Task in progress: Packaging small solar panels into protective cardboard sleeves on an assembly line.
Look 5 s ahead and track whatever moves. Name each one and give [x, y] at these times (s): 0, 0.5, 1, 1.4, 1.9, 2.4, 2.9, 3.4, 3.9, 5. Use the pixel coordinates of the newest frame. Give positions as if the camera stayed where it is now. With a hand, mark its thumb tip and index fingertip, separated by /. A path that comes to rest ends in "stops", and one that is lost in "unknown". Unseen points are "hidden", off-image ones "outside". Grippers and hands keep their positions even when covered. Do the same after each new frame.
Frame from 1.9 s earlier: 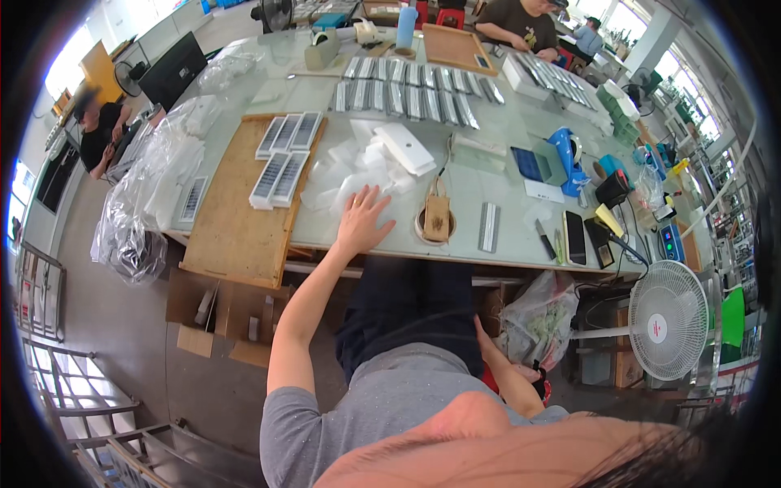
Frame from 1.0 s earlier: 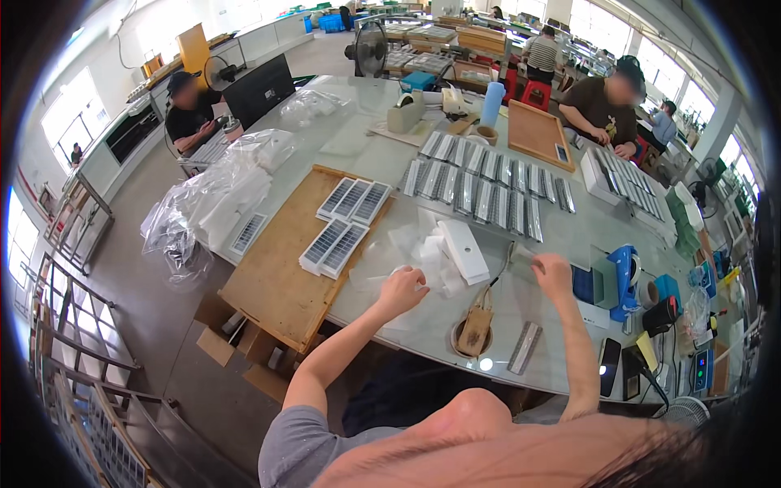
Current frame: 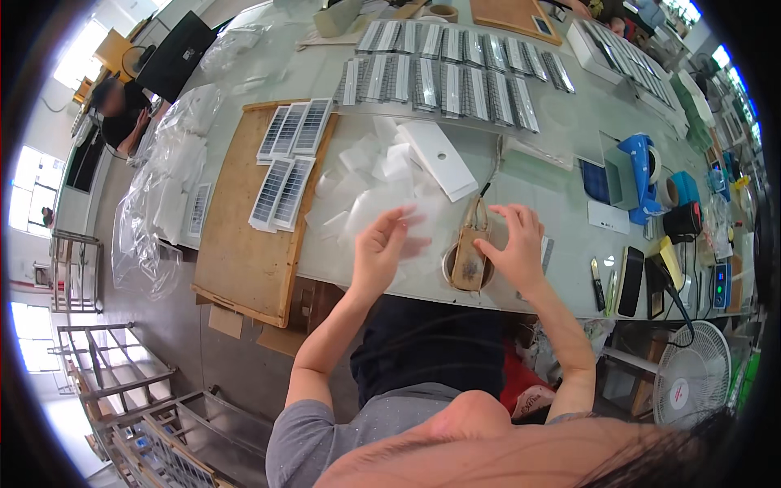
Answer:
solar cell strip: [544, 254] [544, 254] [544, 254] [544, 254] [544, 254] [544, 254] [544, 254] [544, 254] [533, 262] [473, 248]
translucent film sheet: [412, 229] [446, 241] [448, 244] [423, 310] [453, 306] [467, 256] [469, 254] [468, 253] [467, 258] hidden
left hand: [402, 223]/[411, 208] [429, 259]/[441, 225] [427, 252]/[438, 232] [376, 191]/[378, 183] [410, 278]/[421, 257] [426, 301]/[444, 297] [454, 304]/[457, 298] [451, 302]/[454, 296] [447, 314]/[459, 301] [442, 313]/[460, 299]
right hand: [481, 237]/[492, 212] [435, 250]/[449, 245] [444, 252]/[453, 251] [465, 323]/[465, 322] [469, 329]/[473, 326] [487, 248]/[492, 245] [489, 236]/[496, 235] [487, 235]/[493, 231] [540, 252]/[549, 231] [479, 233]/[486, 214]

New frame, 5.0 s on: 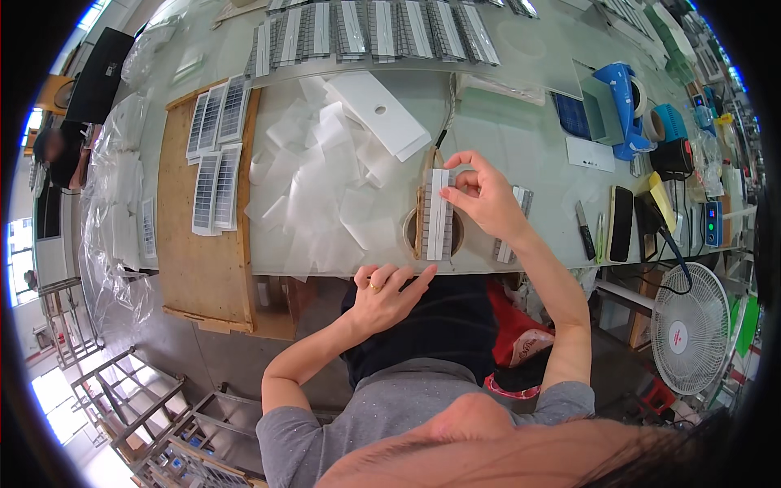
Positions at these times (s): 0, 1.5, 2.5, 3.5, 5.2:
solar cell strip: [437, 215] [439, 220] [442, 224] hidden [435, 239]
white backing sheet with hole: [378, 112] [378, 112] [378, 112] [439, 219] hidden
left hand: [416, 285]/[432, 269] [410, 282]/[432, 268] [414, 245]/[425, 232] [410, 274]/[423, 267] [406, 219]/[395, 225]
right hand: [444, 192]/[449, 169] [436, 198]/[447, 178] [437, 193]/[450, 169] [443, 206]/[458, 208] [453, 216]/[472, 205]

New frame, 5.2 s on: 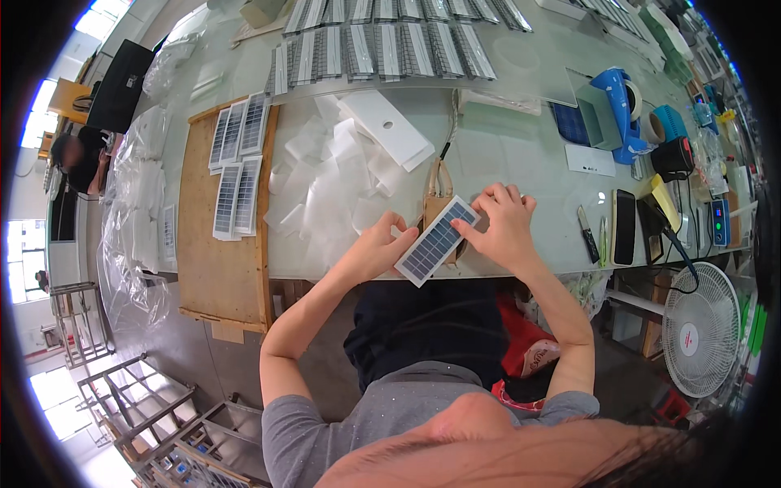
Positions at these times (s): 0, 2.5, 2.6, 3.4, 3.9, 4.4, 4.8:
solar cell strip: [437, 240] [222, 129] [217, 140] stops
translucent film sheet: hidden hidden [327, 195] [332, 202] [372, 209] [445, 245] [443, 230]
small clear glass pane: hidden [464, 216] [444, 229] [440, 216] [440, 216] [440, 216] hidden
left hand: [414, 227]/[404, 234] [231, 128]/[227, 117] [329, 192]/[322, 172] [311, 195]/[315, 191] [365, 231]/[366, 218] [387, 255]/[397, 240] [424, 282]/[431, 276]
right hand: [458, 224]/[475, 213] [457, 230]/[469, 201] [442, 230]/[452, 204] [360, 229]/[382, 221] [383, 218]/[385, 208] [448, 239]/[455, 234] [447, 228]/[456, 220]

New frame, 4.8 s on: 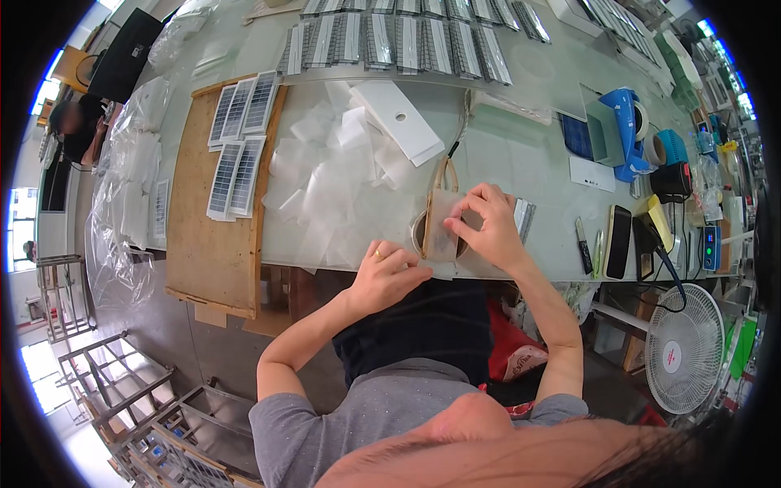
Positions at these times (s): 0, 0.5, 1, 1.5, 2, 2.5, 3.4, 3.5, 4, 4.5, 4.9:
solar cell strip: [524, 220] [524, 220] [512, 234] [515, 238] [447, 224] [446, 227] [447, 226] [448, 226] [446, 224] [447, 230] [449, 231]
left hand: [421, 278]/[429, 272] [425, 278]/[428, 269] [425, 291]/[436, 274] [425, 291]/[437, 273] [427, 293]/[439, 274] [427, 292]/[439, 273] [424, 292]/[438, 273] [424, 292]/[438, 273] [425, 281]/[439, 265] [417, 165]/[405, 132] [423, 160]/[402, 125]
right hand: [449, 225]/[458, 218] [450, 216]/[461, 210] [517, 227]/[533, 197] [522, 229]/[536, 207] [453, 205]/[460, 184] [452, 207]/[458, 188] [445, 209]/[458, 189] [445, 209]/[457, 190] [448, 204]/[462, 181] [458, 207]/[472, 186] [450, 206]/[464, 184]

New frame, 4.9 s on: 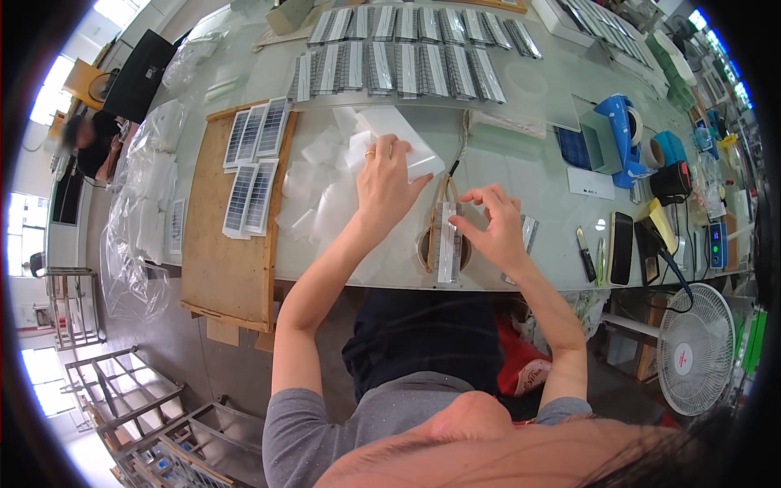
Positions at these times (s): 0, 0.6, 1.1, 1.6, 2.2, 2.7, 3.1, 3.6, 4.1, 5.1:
solar cell strip: [449, 242] [451, 243] [451, 259] [451, 259] [451, 259] hidden hidden hidden [459, 244] [233, 163]
white backing sheet with hole: [406, 143] [407, 144] [422, 162] [443, 203] [427, 187] [446, 243] [446, 243] [447, 240] hidden hidden
left hand: [426, 180]/[405, 146] [423, 188]/[412, 147] [414, 208]/[417, 191] [418, 256]/[420, 252] [409, 244]/[416, 239] [426, 291]/[428, 291] [425, 292]/[427, 291] [427, 286]/[435, 277] [432, 220]/[456, 221] [230, 166]/[224, 152]
right hand: [452, 222]/[465, 201] [452, 219]/[464, 200] [470, 193]/[457, 202] [447, 212]/[444, 200] [438, 179]/[431, 187] [449, 242]/[468, 243] [448, 244]/[468, 245] [454, 267]/[470, 242] [466, 223]/[478, 209] [477, 249]/[477, 240]

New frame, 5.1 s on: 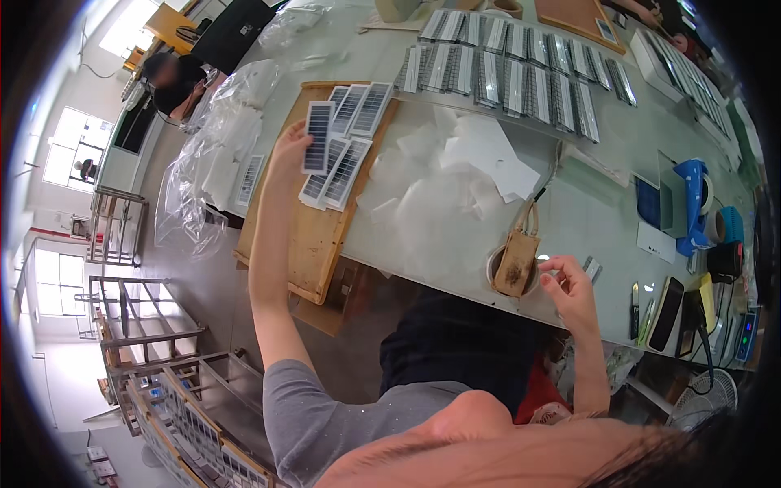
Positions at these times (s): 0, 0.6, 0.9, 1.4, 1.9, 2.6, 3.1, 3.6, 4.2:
solar cell strip: [317, 137] [323, 109] stops
solar cell strip: [591, 270] [591, 270] [591, 270] [591, 270] [591, 270] [591, 270] [591, 270] [591, 270] [582, 286]
translucent film sheet: hidden hidden hidden hidden [436, 227] [513, 263] stops
small clear glass pane: hidden hidden [577, 167] [614, 163] [545, 249] hidden hidden hidden hidden
left hand: [313, 138]/[309, 123] [316, 109]/[315, 100] [421, 205]/[422, 194] [459, 237]/[448, 220] [437, 228]/[443, 207] [483, 324]/[497, 288] [492, 310]/[493, 306] [490, 322]/[495, 310] [498, 359]/[516, 345]
right hand: [539, 278]/[541, 268] [552, 237]/[559, 224] [585, 180]/[592, 166] [620, 154]/[622, 151] [546, 250]/[562, 213] [522, 256]/[532, 254] [527, 246]/[537, 245] [566, 259]/[583, 244] [579, 286]/[595, 269]

